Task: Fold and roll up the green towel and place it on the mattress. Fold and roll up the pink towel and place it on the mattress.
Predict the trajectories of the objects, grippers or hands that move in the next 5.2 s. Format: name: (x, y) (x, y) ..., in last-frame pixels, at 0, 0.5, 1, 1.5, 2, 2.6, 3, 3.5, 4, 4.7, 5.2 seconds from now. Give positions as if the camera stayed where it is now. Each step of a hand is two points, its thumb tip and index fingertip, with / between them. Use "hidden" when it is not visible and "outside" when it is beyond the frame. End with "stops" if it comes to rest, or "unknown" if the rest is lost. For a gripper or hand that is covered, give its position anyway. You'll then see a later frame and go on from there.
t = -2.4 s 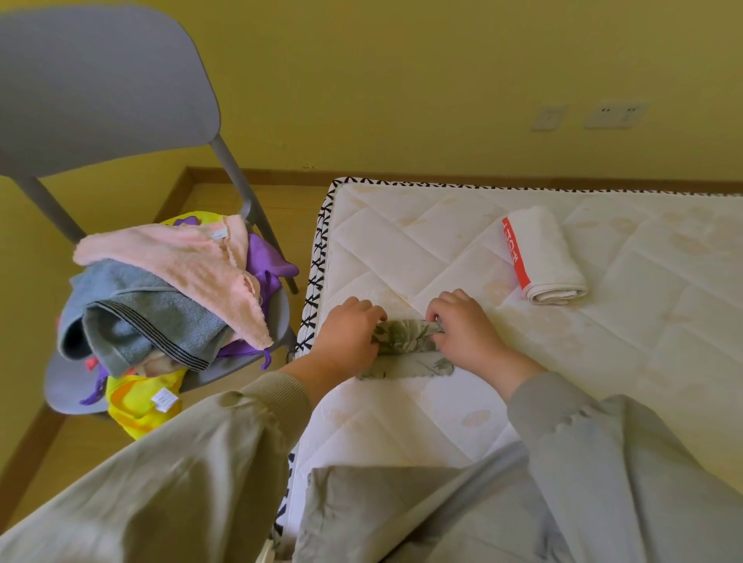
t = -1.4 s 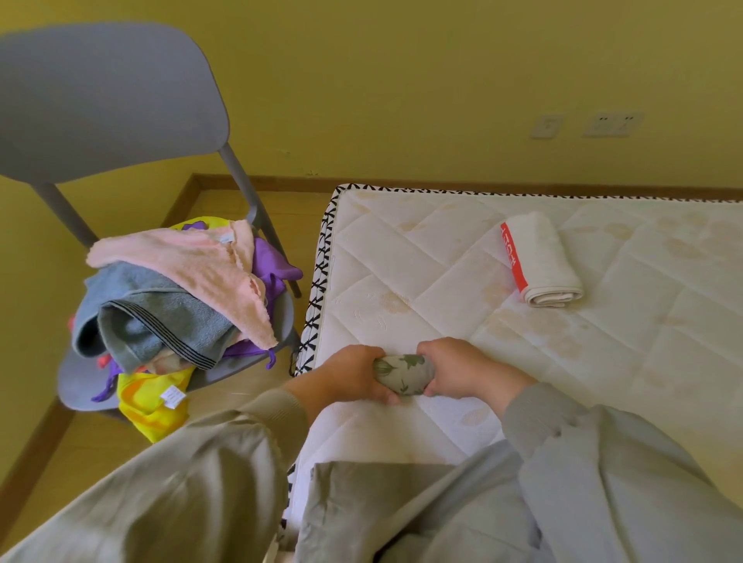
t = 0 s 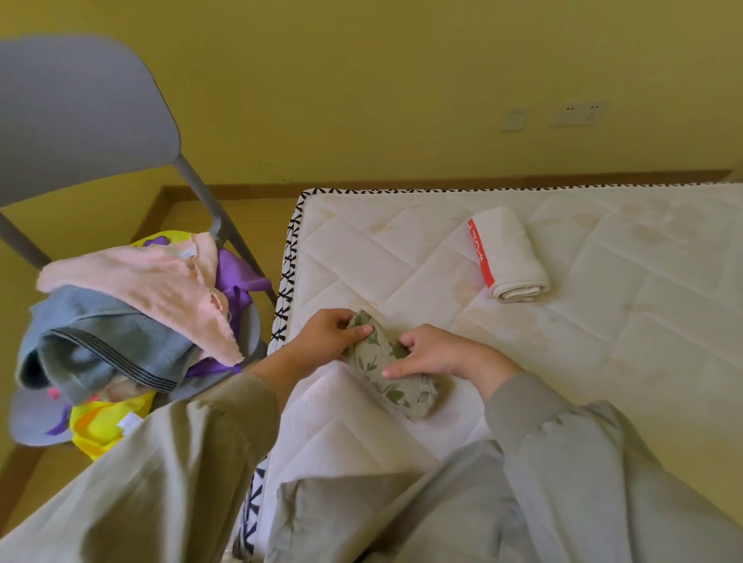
green leaf-patterned towel: (390, 366) (465, 265) (516, 240) (507, 246) (500, 251) (514, 243) stops
pink towel: (157, 287) (157, 287) (157, 287) (157, 287) (157, 287) (157, 287) (157, 287) (157, 287) (156, 280) (132, 203) (174, 208)
left hand: (371, 326)/(369, 332) (423, 289)/(407, 272) (436, 316)/(425, 284) (436, 313)/(427, 281) (436, 314)/(427, 281) (414, 306)/(406, 270) (299, 289)/(287, 244) (136, 312)/(113, 271) (152, 321)/(139, 284) (30, 187)/(26, 148) (78, 179)/outside
right hand: (379, 374)/(387, 367) (455, 268)/(461, 260) (520, 229)/(517, 233) (510, 236)/(497, 209) (496, 249)/(496, 221) (470, 241)/(478, 211) (340, 257)/(346, 224) (188, 285)/(199, 255) (187, 308)/(193, 298) (108, 117)/(93, 108) outside

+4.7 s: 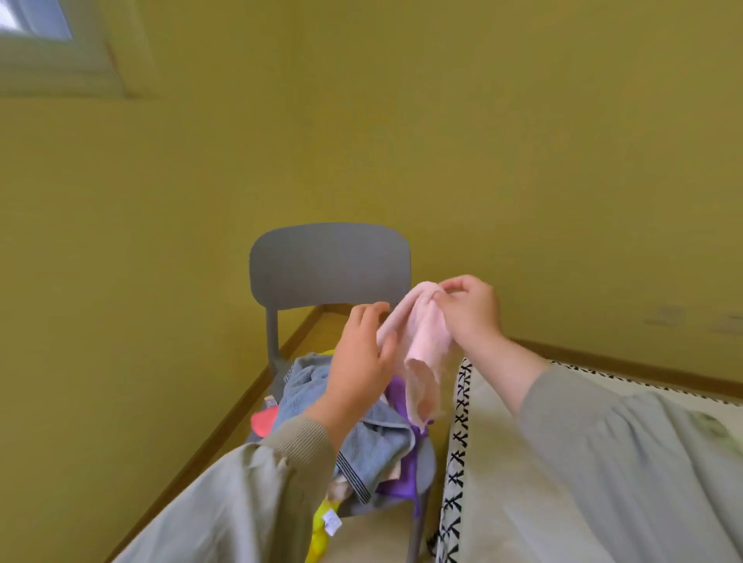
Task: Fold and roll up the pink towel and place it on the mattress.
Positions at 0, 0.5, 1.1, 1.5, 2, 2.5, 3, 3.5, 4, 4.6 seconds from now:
pink towel: (423, 346) (544, 389) (555, 442) (604, 459) (576, 452) (626, 505) (570, 502) (520, 516) (539, 463) (526, 442)
left hand: (390, 330)/(391, 305) (543, 377)/(545, 267) (561, 238)/(584, 276) (569, 265)/(581, 272) (592, 196)/(580, 266) (561, 327)/(551, 343) (647, 257)/(667, 291) (562, 296)/(678, 292) (439, 262)/(518, 219) (425, 293)/(460, 278)
right hand: (438, 295)/(435, 290) (548, 267)/(542, 264) (664, 270)/(688, 273) (655, 247)/(692, 284) outside (736, 339)/outside (689, 356)/(662, 353) (583, 437)/(585, 429) (705, 409)/(693, 421) (680, 347)/(689, 356)

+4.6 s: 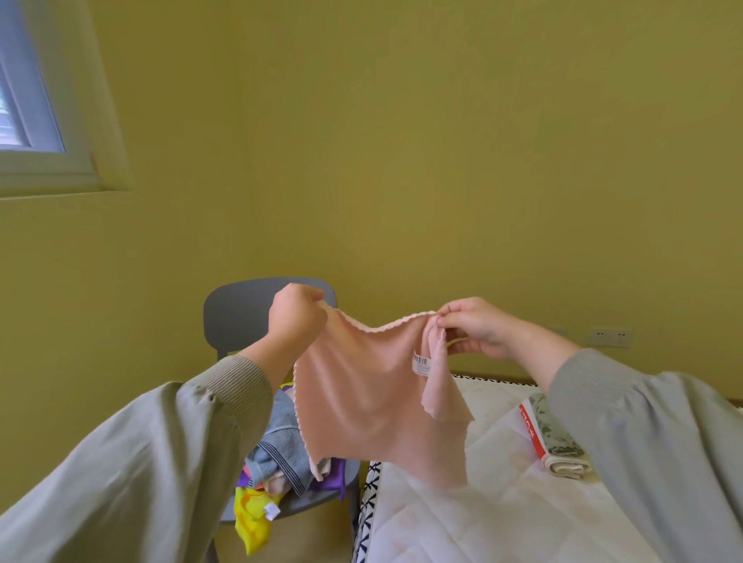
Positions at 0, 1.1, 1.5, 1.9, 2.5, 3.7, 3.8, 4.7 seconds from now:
pink towel: (377, 395) (379, 420) (365, 419) (388, 409) (392, 415) (400, 443) (402, 442) (393, 436)
left hand: (309, 309)/(327, 299) (383, 313)/(368, 332) (359, 313)/(351, 332) (359, 307)/(336, 322) (346, 313)/(331, 334) (398, 349)/(402, 347) (382, 353)/(405, 353) (393, 353)/(402, 353)
right hand: (437, 325)/(432, 326) (448, 367)/(448, 370) (446, 339)/(441, 323) (442, 341)/(449, 329) (433, 346)/(426, 340) (394, 335)/(398, 337) (399, 337)/(403, 338) (414, 353)/(415, 356)

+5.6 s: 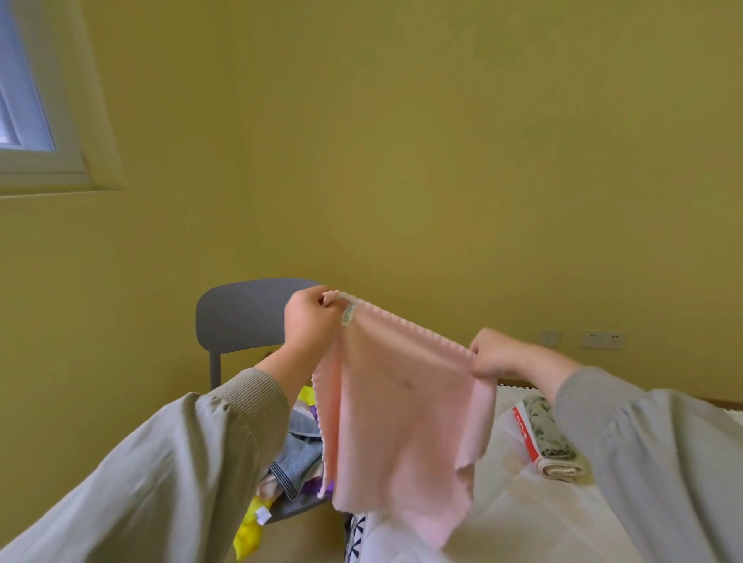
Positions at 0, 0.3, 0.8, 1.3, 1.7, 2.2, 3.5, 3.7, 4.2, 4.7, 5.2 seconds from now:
pink towel: (402, 412) (392, 389) (422, 397) (439, 458) (438, 441) (440, 456) (441, 476) (442, 476) (441, 482) (441, 483) (442, 476)
left hand: (330, 300)/(324, 313) (301, 299)/(304, 316) (326, 317)/(325, 328) (361, 369)/(363, 375) (369, 356)/(375, 359) (369, 404)/(374, 400) (362, 493)/(356, 485) (364, 484)/(358, 459) (425, 482)/(419, 455) (425, 481)/(419, 452) (441, 495)/(430, 481)
right hand: (483, 365)/(482, 364) (486, 330)/(499, 342) (505, 320)/(517, 323) (501, 380)/(507, 388) (498, 364)/(498, 374) (503, 418)/(503, 423) (533, 520)/(534, 519) (540, 508)/(547, 503) (459, 485)/(460, 460) (464, 472)/(465, 450) (548, 487)/(551, 506)

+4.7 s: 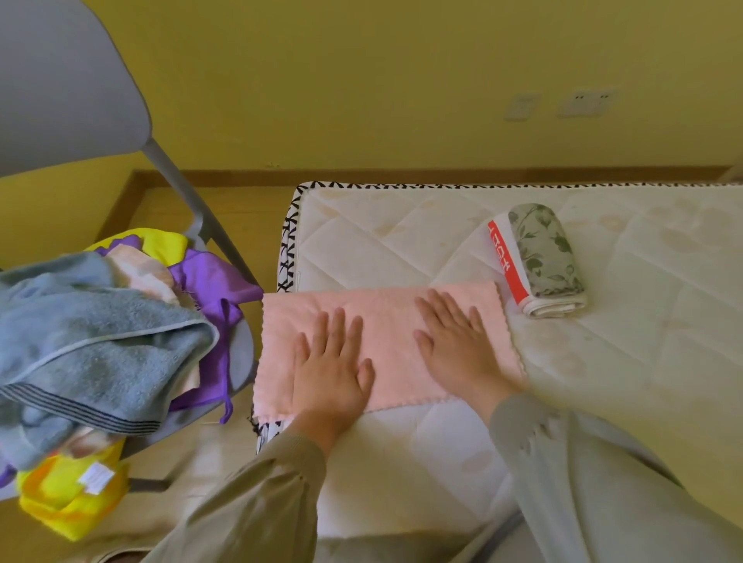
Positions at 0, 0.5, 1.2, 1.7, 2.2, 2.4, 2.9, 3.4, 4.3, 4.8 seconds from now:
pink towel: (389, 349) (389, 350) (390, 350) (389, 349) (388, 348) (387, 351) (384, 350) (389, 349) (384, 336) (414, 448)
left hand: (364, 357)/(354, 313) (389, 382)/(373, 354) (355, 413)/(365, 410) (353, 427)/(363, 424) (364, 355)/(356, 315) (363, 361)/(355, 318) (362, 360)/(342, 315) (341, 357)/(324, 317) (334, 307)/(312, 244) (183, 112)/(261, 122)
right hand: (420, 329)/(420, 296) (536, 335)/(535, 353) (513, 363)/(529, 375) (523, 376)/(525, 383) (507, 329)/(508, 349) (517, 331)/(519, 331) (391, 345)/(393, 311) (464, 338)/(484, 308) (441, 265)/(410, 224) (371, 98)/(160, 37)

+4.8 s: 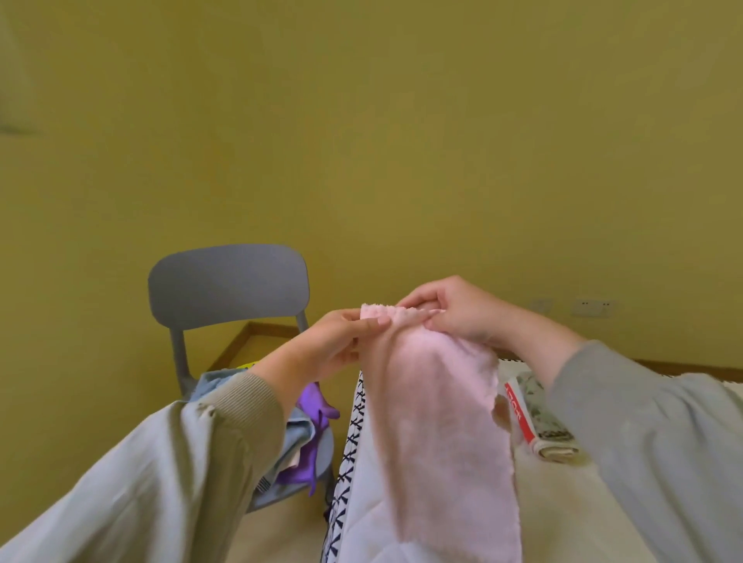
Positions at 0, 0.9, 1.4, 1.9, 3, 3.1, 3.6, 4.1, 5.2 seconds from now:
pink towel: (439, 430) (383, 413) (413, 435) (430, 463) (428, 501) (429, 502) (429, 504) (427, 496) (428, 485)
left hand: (391, 323)/(398, 322) (332, 289)/(313, 319) (364, 336)/(371, 359) (390, 363)/(377, 378) (382, 436)/(384, 429) (381, 438)/(383, 431) (380, 429)/(386, 399) (367, 448)/(382, 440) (387, 446)/(389, 439)
right hand: (431, 322)/(397, 314) (450, 329)/(452, 325) (472, 350)/(473, 358) (470, 378)/(486, 380) (456, 435)/(452, 426) (456, 438)/(451, 429) (451, 434)/(444, 418) (470, 453)/(455, 442) (464, 462)/(459, 454)

